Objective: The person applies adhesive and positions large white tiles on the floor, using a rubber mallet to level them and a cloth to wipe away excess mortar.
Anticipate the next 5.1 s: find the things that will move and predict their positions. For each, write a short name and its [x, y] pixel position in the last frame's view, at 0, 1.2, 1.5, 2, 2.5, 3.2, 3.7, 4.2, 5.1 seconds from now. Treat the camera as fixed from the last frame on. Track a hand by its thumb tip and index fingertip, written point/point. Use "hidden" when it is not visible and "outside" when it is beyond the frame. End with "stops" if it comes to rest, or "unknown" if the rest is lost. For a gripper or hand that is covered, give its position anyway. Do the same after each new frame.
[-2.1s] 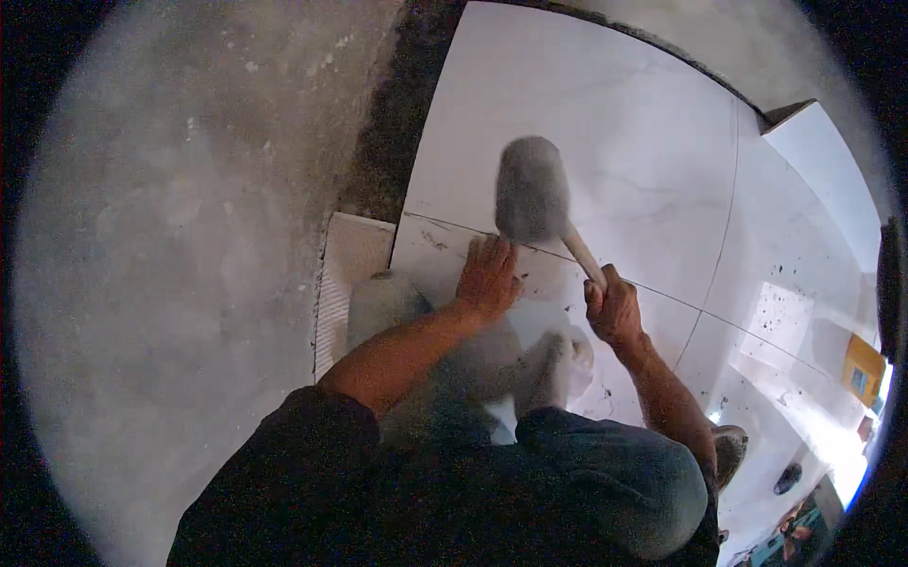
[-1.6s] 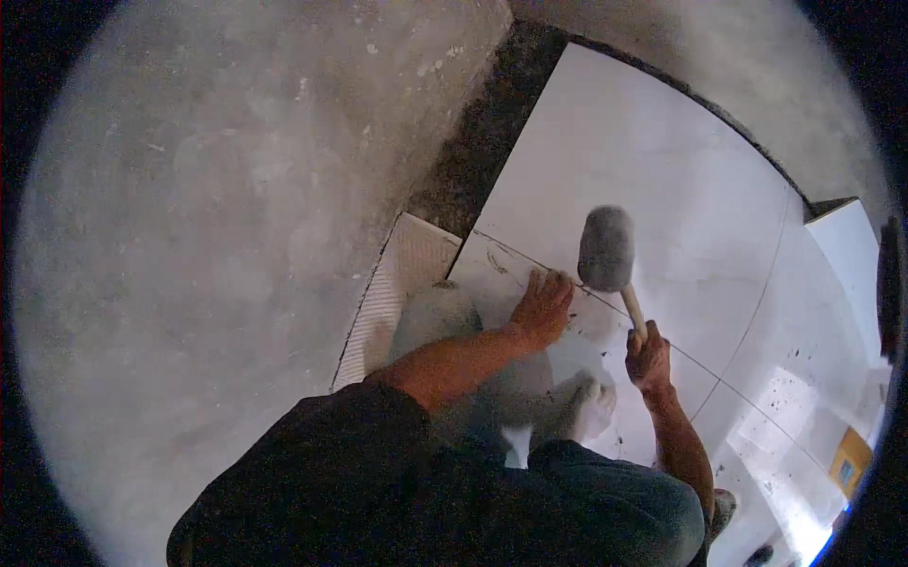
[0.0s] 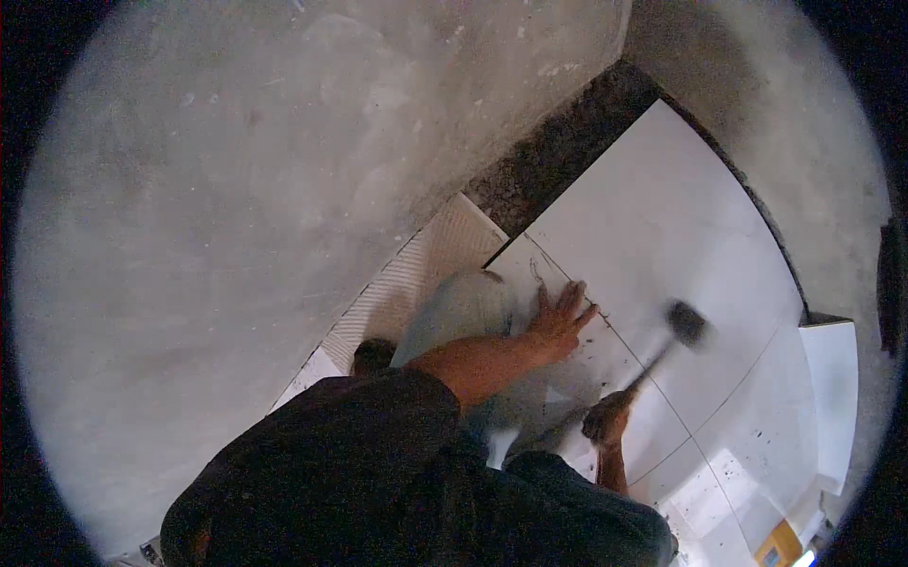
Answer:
rubber mallet with wooden handle: [657, 359] [639, 345] [648, 334] [684, 371] [660, 417] [660, 458] [666, 490] [665, 475] [659, 471]
right hand: [639, 394]/[616, 407] [629, 387]/[610, 409] [633, 386]/[615, 410] [650, 411]/[626, 425] [641, 426]/[629, 441] [642, 452]/[622, 460] [653, 485]/[633, 487] [649, 472]/[627, 473] [642, 465]/[622, 468]

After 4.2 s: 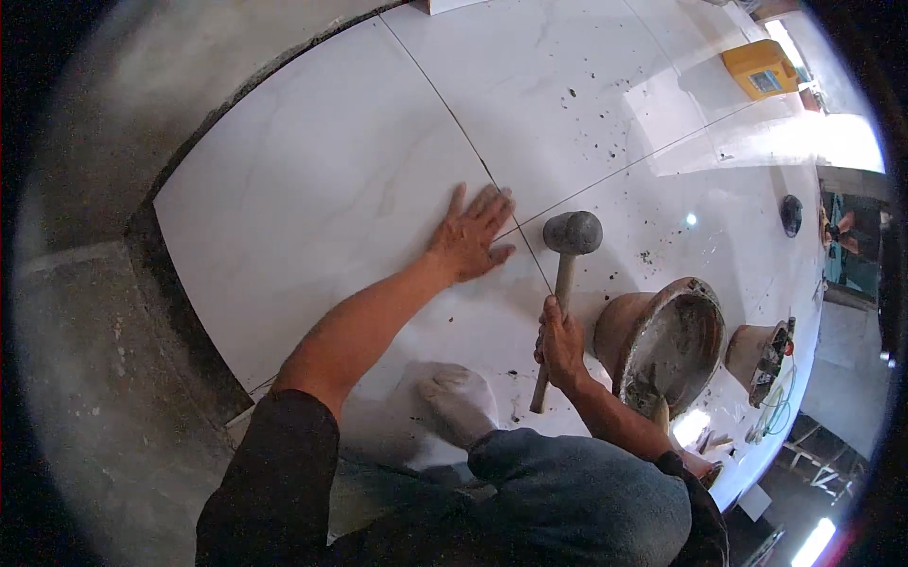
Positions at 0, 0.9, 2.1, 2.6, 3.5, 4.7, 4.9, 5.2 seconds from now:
rubber mallet with wooden handle: [565, 279] [563, 282] [311, 114] [300, 99] [297, 101] [540, 73] stops
left hand: [511, 247]/[510, 200] [412, 50]/[390, 24] unknown
right hand: [552, 298]/[544, 324] [545, 297]/[539, 322] [339, 143]/[369, 152] [333, 138]/[358, 137] [342, 151]/[370, 152] [358, 62]/[382, 27] [355, 59]/[380, 25] [381, 81]/[407, 45]

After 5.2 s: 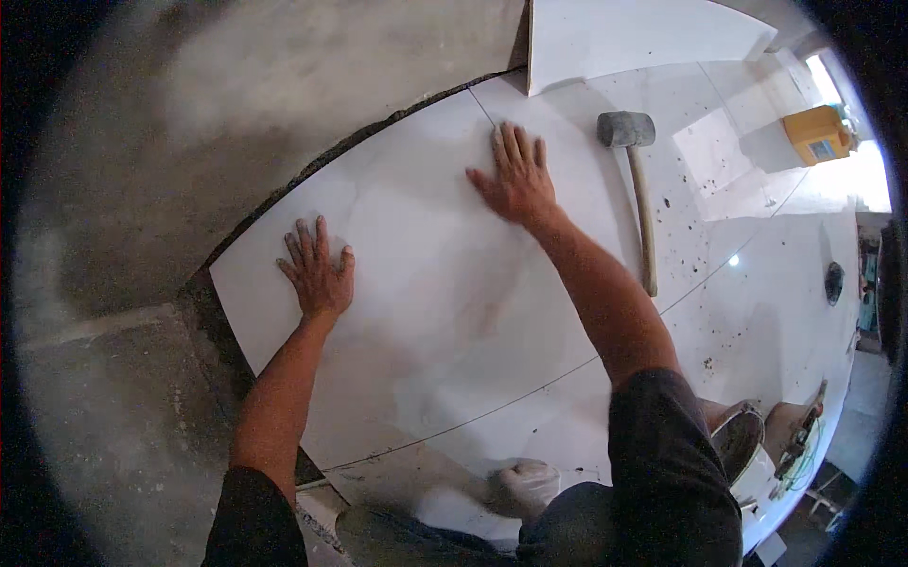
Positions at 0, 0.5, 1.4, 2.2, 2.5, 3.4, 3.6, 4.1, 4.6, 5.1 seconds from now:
rubber mallet with wooden handle: [638, 177] [638, 177] [632, 170] [290, 266] [290, 285] [232, 283] [255, 286] [253, 282] [251, 281] [294, 262]
left hand: [344, 251]/[318, 219] [354, 278]/[323, 252] [347, 350]/[315, 324] [277, 297]/[242, 294] stops
right hand: [475, 172]/[502, 129] [551, 349]/[584, 307] [632, 227]/[644, 218] [356, 287]/[374, 271] [343, 302]/[365, 289] [308, 315]/[332, 297] [319, 312]/[343, 300] [317, 311]/[342, 297] [321, 318]/[342, 305] [367, 297]/[387, 289]

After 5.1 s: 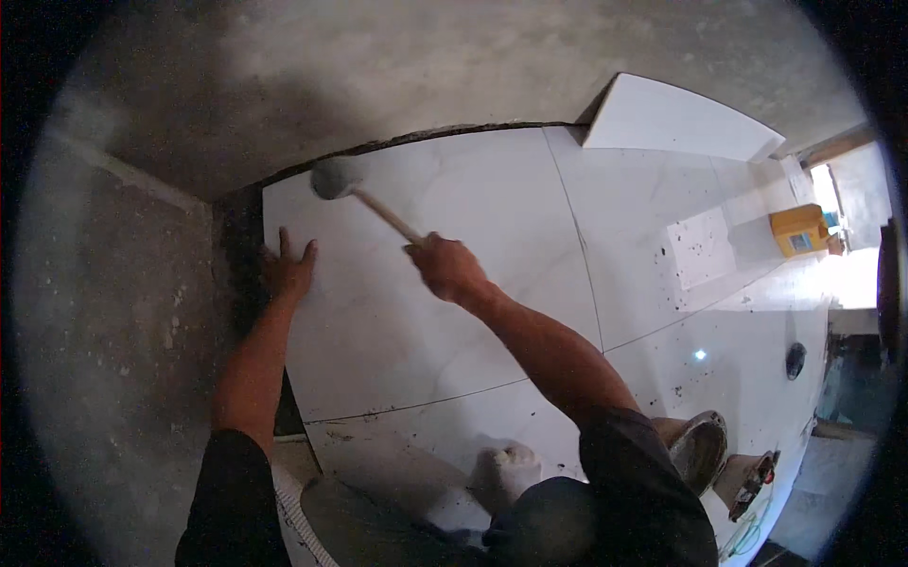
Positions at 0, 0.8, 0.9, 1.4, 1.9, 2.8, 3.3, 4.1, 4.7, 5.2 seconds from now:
rubber mallet with wooden handle: [370, 203] [646, 242] stops
left hand: [314, 245]/[281, 231] [356, 264]/[325, 243] [355, 266]/[325, 244] [348, 273]/[326, 244] [349, 270]/[325, 243] unknown
right hand: [423, 255]/[437, 256] [529, 203]/[555, 178] [519, 176]/[545, 151] [510, 152]/[538, 130] [531, 220]/[562, 196] [570, 363]/[603, 346] unknown

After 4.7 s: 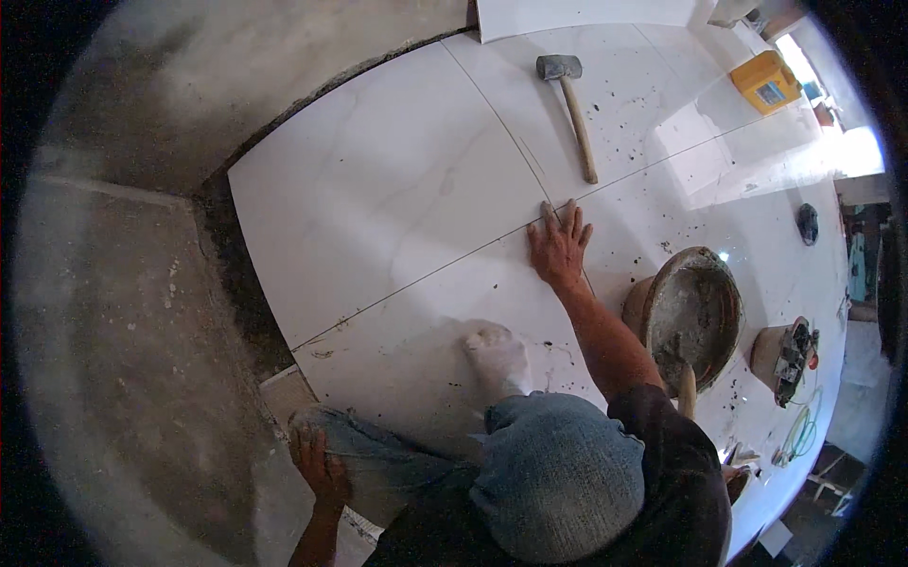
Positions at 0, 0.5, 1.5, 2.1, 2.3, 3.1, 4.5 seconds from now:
rubber mallet with wooden handle: [572, 103] [572, 103] [372, 228] [310, 319] [270, 313] [303, 295] [329, 282]
left hand: [336, 456]/[321, 432] [313, 392]/[292, 375] [300, 352]/[298, 349] [317, 337]/[317, 345] [316, 338]/[313, 342] [313, 341]/[312, 346] [320, 334]/[299, 342]
right hand: [533, 228]/[551, 204] [571, 206]/[596, 198] [415, 251]/[429, 249] [361, 323]/[369, 309] [323, 316]/[331, 303] [354, 303]/[364, 288] [379, 293]/[394, 279]

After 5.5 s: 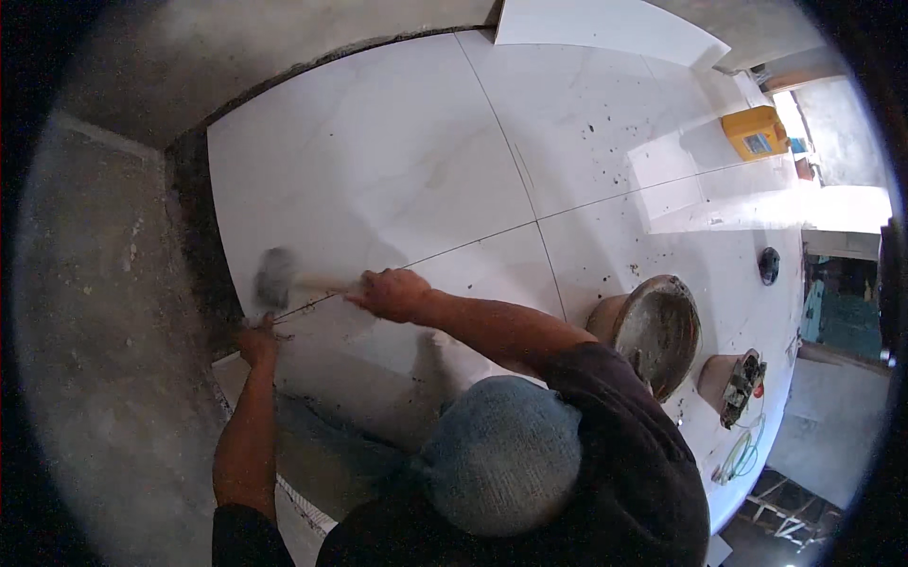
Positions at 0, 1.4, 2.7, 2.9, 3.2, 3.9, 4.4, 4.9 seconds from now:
rubber mallet with wooden handle: [309, 282] [286, 266] [598, 177] stops
left hand: [269, 313]/[248, 320] [263, 318]/[250, 328] [242, 328]/[229, 327] [257, 326]/[238, 325] [257, 324]/[242, 324] [246, 325]/[239, 326] [262, 316]/[241, 325] unknown
right hand: [342, 297]/[366, 283] [324, 295]/[352, 292] [476, 192]/[472, 196] [488, 198]/[480, 206] [506, 203]/[534, 194] unknown

